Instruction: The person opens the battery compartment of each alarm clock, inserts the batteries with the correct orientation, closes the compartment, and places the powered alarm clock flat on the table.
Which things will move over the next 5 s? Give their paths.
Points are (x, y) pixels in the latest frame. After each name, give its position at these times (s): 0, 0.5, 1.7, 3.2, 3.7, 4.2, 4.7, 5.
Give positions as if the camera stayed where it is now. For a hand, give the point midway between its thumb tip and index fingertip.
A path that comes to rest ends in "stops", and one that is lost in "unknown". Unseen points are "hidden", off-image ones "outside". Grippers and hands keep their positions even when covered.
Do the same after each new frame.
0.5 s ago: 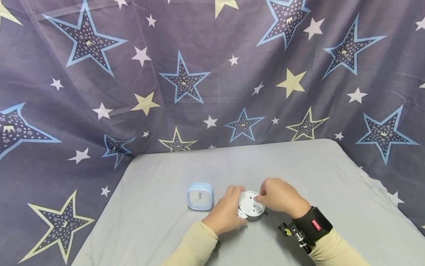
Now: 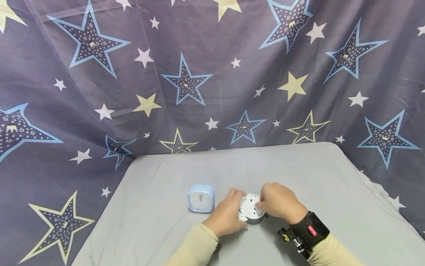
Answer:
white battery cover: (259, 209) hidden hidden (259, 206) (258, 199) (261, 195) (266, 194) (268, 195)
right hand: (254, 205) (252, 203) (252, 204) (256, 202) (257, 198) (261, 193) (265, 192) (267, 193)

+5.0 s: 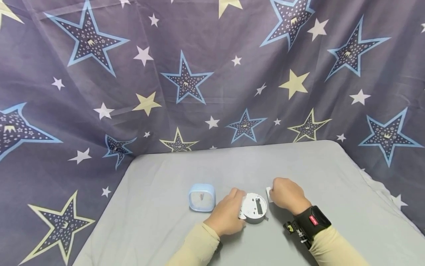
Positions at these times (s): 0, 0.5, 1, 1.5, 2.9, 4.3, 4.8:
small black battery: hidden hidden hidden hidden hidden (287, 206) (276, 199)
right hand: (268, 192) (268, 194) (268, 194) (270, 194) (285, 205) (281, 198) (270, 191)

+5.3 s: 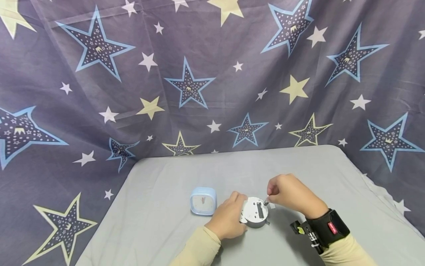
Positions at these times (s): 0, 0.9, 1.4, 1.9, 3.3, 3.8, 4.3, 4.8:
small black battery: (267, 202) (263, 204) (261, 207) stops
right hand: (263, 197) (259, 202) (258, 206) (257, 210) stops

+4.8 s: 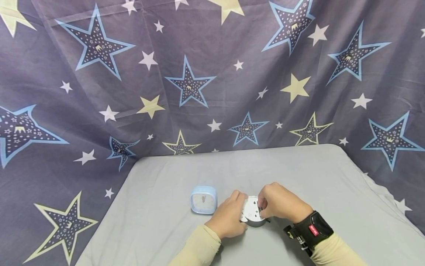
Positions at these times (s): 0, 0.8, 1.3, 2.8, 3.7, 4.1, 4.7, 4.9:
right hand: (256, 209) (257, 210) (257, 209) (267, 193) (268, 196) stops

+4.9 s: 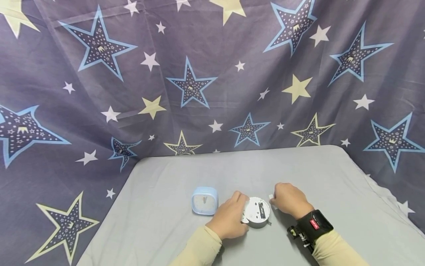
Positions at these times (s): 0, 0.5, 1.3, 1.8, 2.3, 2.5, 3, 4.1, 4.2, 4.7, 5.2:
white battery cover: (272, 201) (274, 199) (271, 198) (269, 201) (265, 206) (264, 207) stops
right hand: (267, 200) (269, 196) (268, 197) (265, 199) (261, 203) stops

